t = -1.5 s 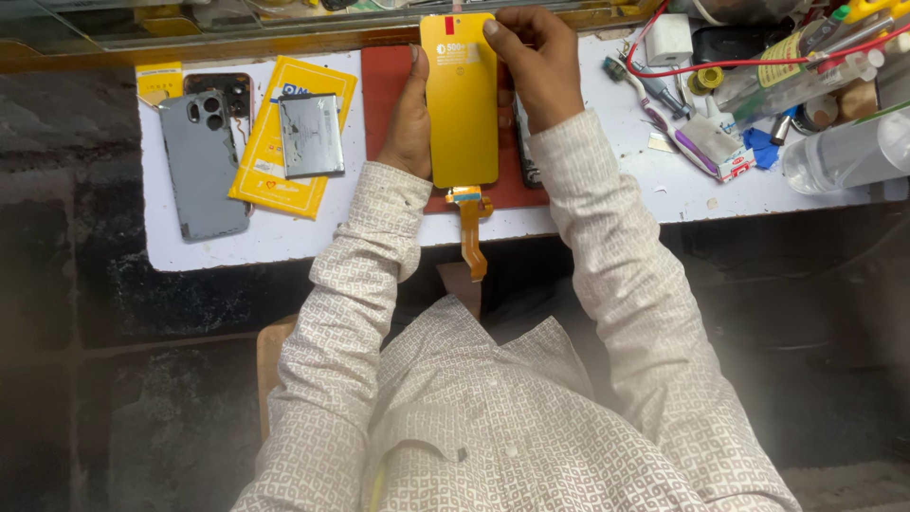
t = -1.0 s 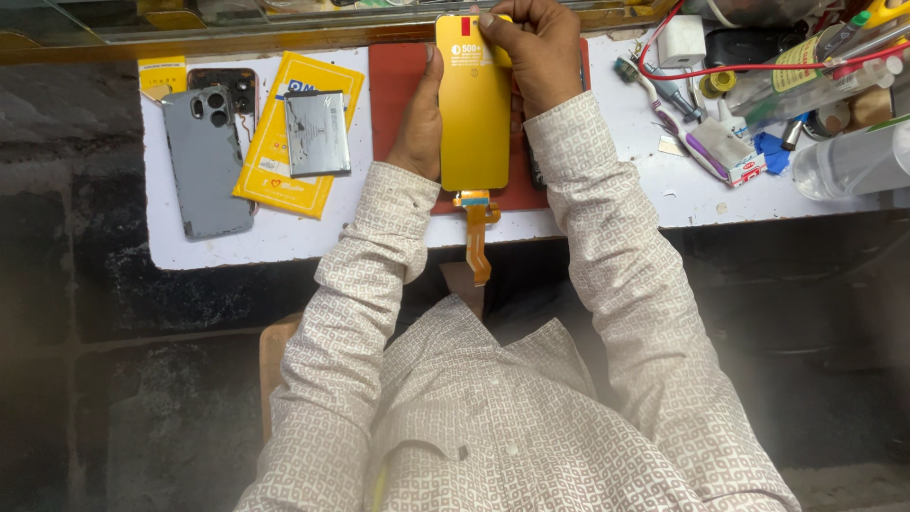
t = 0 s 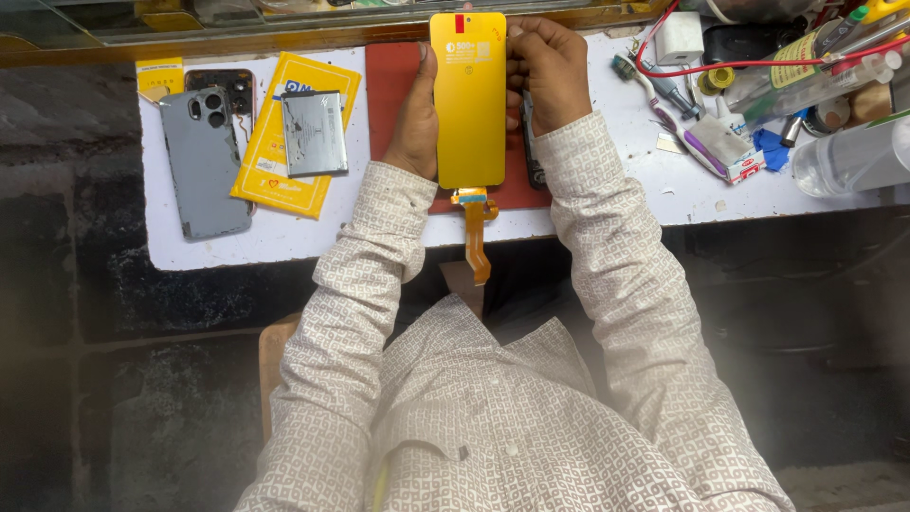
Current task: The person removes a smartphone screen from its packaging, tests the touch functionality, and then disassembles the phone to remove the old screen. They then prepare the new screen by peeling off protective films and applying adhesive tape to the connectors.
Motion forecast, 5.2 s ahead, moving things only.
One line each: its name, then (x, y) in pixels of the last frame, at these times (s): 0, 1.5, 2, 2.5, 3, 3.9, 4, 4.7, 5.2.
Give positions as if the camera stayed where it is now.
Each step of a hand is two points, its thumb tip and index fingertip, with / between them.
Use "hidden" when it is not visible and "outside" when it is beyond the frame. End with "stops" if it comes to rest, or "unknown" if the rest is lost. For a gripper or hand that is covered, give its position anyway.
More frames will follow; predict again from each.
yellow replacement phone screen with flex cable: (471, 101) (493, 92) (481, 98) (483, 101) (485, 101) (473, 98) (473, 97) (483, 103) (489, 105)
small blue adhesive backing strip: (472, 198) hidden (482, 197) (484, 202) (487, 204) (484, 195) (484, 195) (479, 207) (494, 204)
left hand: (416, 47)/(502, 57) (457, 42)/(512, 57) (435, 45)/(507, 46) (459, 65)/(510, 65) (472, 106)/(506, 70) (451, 76)/(504, 67) (451, 76)/(502, 67) (456, 88)/(516, 71) (456, 68)/(490, 59)
right hand: (515, 29)/(498, 30) (550, 162)/(545, 132) (517, 173)/(515, 147) (514, 172)/(514, 151) (517, 172)/(517, 151) (514, 187)/(523, 155) (516, 184)/(524, 145) (507, 166)/(507, 142) (522, 162)/(518, 144)

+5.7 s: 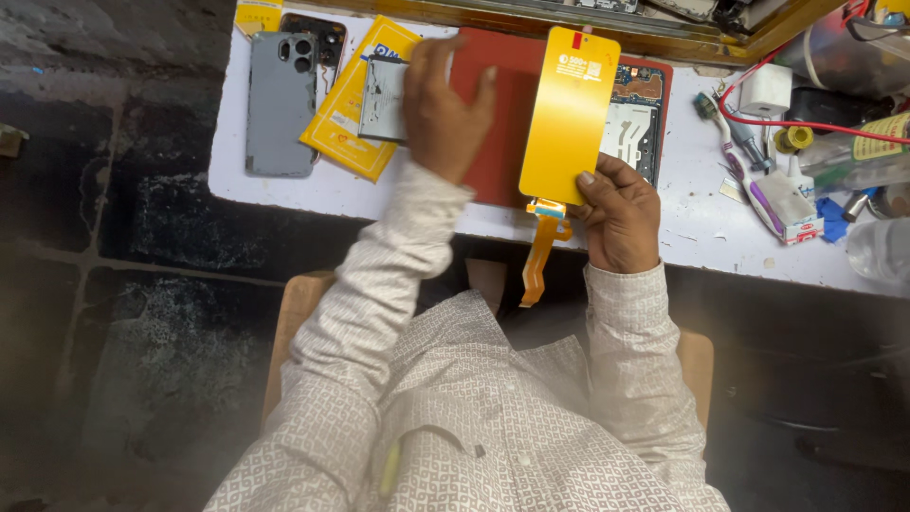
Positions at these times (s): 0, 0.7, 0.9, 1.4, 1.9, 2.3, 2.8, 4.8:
yellow replacement phone screen with flex cable: (570, 117) (563, 117) (514, 112) (436, 100) (487, 106) (485, 109) (483, 110) (391, 104)
silver phone battery: (385, 100) (342, 71) (269, 71) (279, 92) (278, 96) (288, 97) (277, 69) (258, 106)
grey phone back cover: (280, 104) (280, 104) (280, 104) (280, 104) (280, 104) (281, 59) (285, 58) (274, 162)
black phone housing frame: (327, 46) (327, 46) (327, 46) (327, 46) (327, 46) (329, 46) (310, 40) (297, 43)
small blue adhesive backing strip: (549, 212) (546, 217) (496, 206) (412, 183) (457, 194) (455, 197) (455, 199) (382, 180)
left hand: (490, 67)/(458, 33) (381, 88)/(307, 37) (303, 85)/(214, 47) (324, 110)/(272, 76) (365, 139)/(306, 112) (332, 127)/(253, 77) (296, 100)/(236, 59) (448, 248)/(437, 234)
right hand: (587, 178)/(587, 160) (583, 181)/(584, 160) (537, 171)/(535, 149) (454, 150)/(453, 136) (502, 162)/(502, 147) (497, 166)/(499, 148) (497, 165)/(497, 149) outside

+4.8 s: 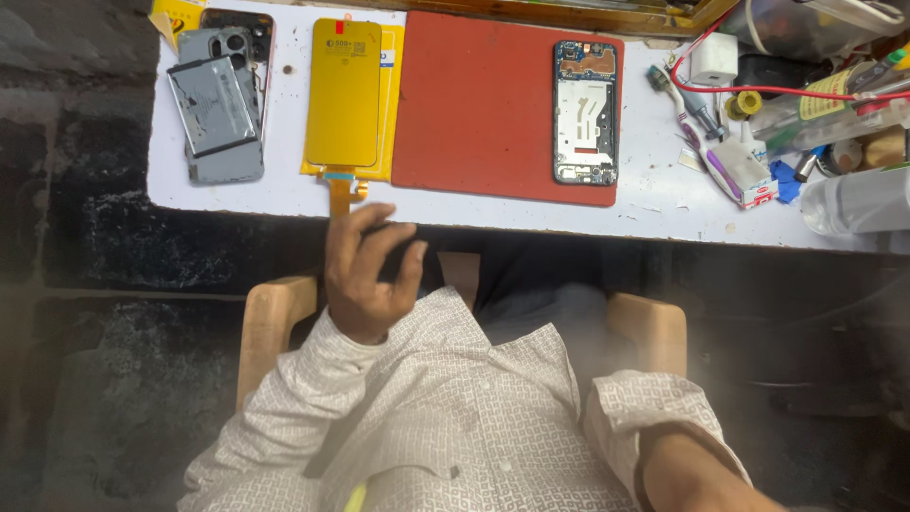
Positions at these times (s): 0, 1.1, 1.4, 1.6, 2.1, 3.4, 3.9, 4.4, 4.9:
yellow replacement phone screen with flex cable: (344, 92) (344, 92) (344, 92) (344, 92) (344, 92) (349, 86) (349, 79) (518, 101) (515, 109)
open phone chassis with circuit board: (586, 112) (293, 89) (245, 76) (248, 72) (231, 91) stops
small blue adhesive backing strip: (340, 176) hidden hidden hidden hidden hidden (366, 161) (508, 184) (505, 185)
left hand: (416, 241)/(403, 228) (446, 299)/(442, 274) (454, 293)/(448, 263) (455, 294)/(450, 269) (441, 344)/(436, 338) (353, 99)/(300, 70) (335, 85)/(334, 80) (496, 112)/(495, 106) (494, 131)/(475, 102)
right hand: outside (297, 140)/(355, 67) (233, 110)/(290, 38) (228, 106)/(286, 36) (356, 105)/(365, 77) (411, 122)/(404, 100) (431, 127)/(420, 96) (612, 176)/(604, 156) (571, 194)/(566, 178)

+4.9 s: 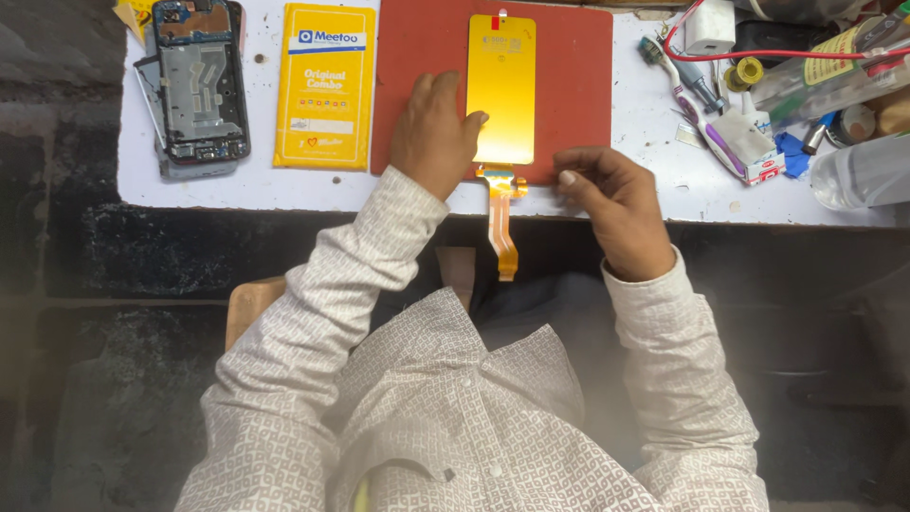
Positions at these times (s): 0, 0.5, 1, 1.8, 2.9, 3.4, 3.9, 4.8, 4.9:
left hand: (483, 117)/(462, 89) (493, 213)/(501, 179) (492, 215)/(501, 178) (491, 216)/(500, 178) (480, 210)/(481, 179) (470, 211)/(482, 173) stops
right hand: (565, 179)/(560, 163) (532, 184)/(524, 176) (527, 188)/(517, 179) (528, 179)/(523, 181) (528, 180)/(527, 177) (500, 183)/(508, 182) (501, 180)/(508, 179) (500, 172)/(511, 175) (506, 172)/(510, 174)

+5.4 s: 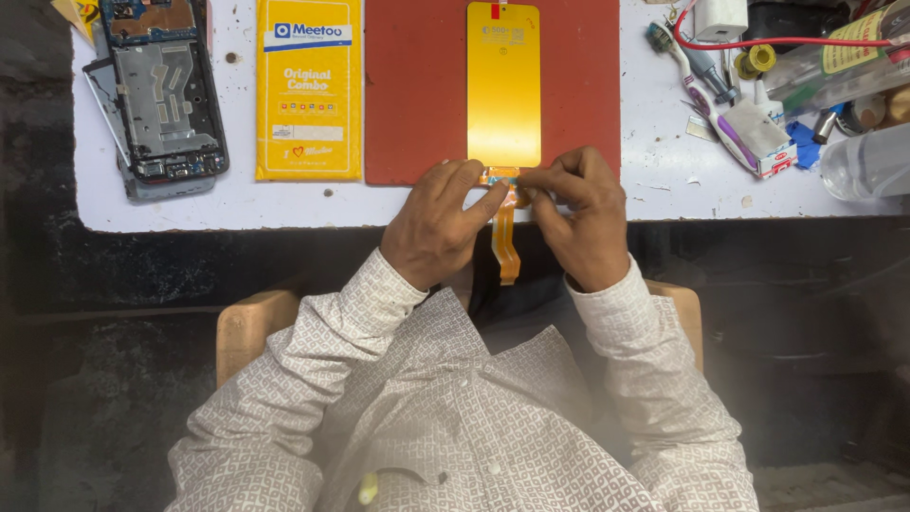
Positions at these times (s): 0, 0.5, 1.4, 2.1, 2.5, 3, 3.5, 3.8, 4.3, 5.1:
small metal razor blade: (700, 129) (700, 129) (700, 129) (700, 129) (700, 129) (694, 127) (693, 140) (692, 148) (645, 197) (538, 185)
right hand: (538, 191)/(525, 174) (528, 191)/(522, 179) (525, 188)/(519, 175) (549, 184)/(548, 169) (698, 155)/(706, 132) (667, 190)/(679, 149) (674, 146)/(683, 116) (687, 162)/(692, 136) (633, 222)/(649, 199) (550, 197)/(553, 174)

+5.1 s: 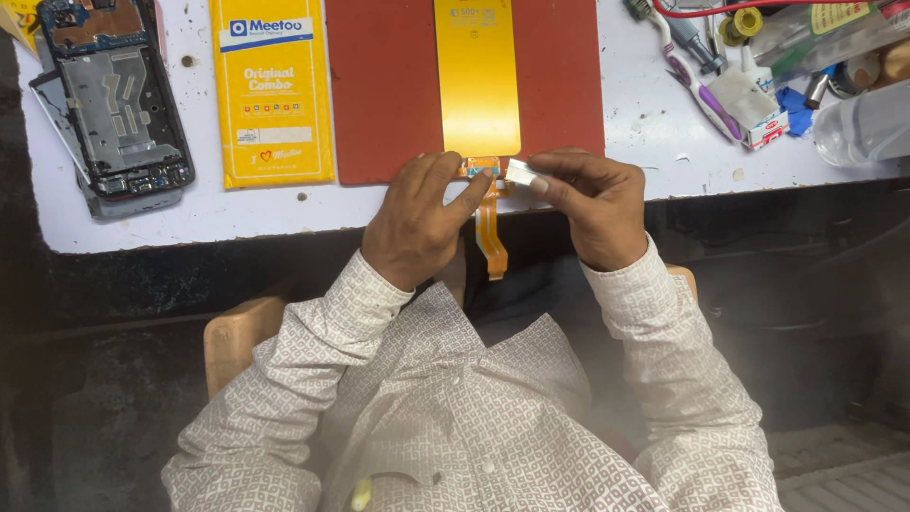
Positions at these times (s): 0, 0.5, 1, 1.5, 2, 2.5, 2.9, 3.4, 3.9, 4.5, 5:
small metal razor blade: (520, 174) (513, 162) (513, 162) (515, 162) (514, 162) (513, 163) (509, 164) (512, 162) (510, 162) (504, 169) (703, 140)
small blue adhesive backing strip: (482, 171) (481, 171) (481, 171) (482, 171) (481, 171) (481, 171) (479, 170) (477, 170) hidden hidden (657, 139)
left hand: (453, 201)/(480, 170) (458, 200)/(480, 170) (459, 199)/(480, 171) (462, 200)/(481, 171) (463, 200)/(480, 171) (459, 200)/(481, 169) (457, 201)/(481, 169) (456, 199)/(480, 167) (444, 204)/(467, 153) (442, 204)/(468, 146) (439, 203)/(465, 144)
right hand: (536, 184)/(538, 159) (523, 165)/(525, 153) (523, 164)/(522, 155) (524, 163)/(523, 153) (525, 164)/(524, 153) (523, 164)/(525, 153) (521, 163)/(522, 153) (501, 171)/(510, 149) (490, 168)/(508, 134) (487, 169)/(507, 122) (676, 139)/(705, 119)

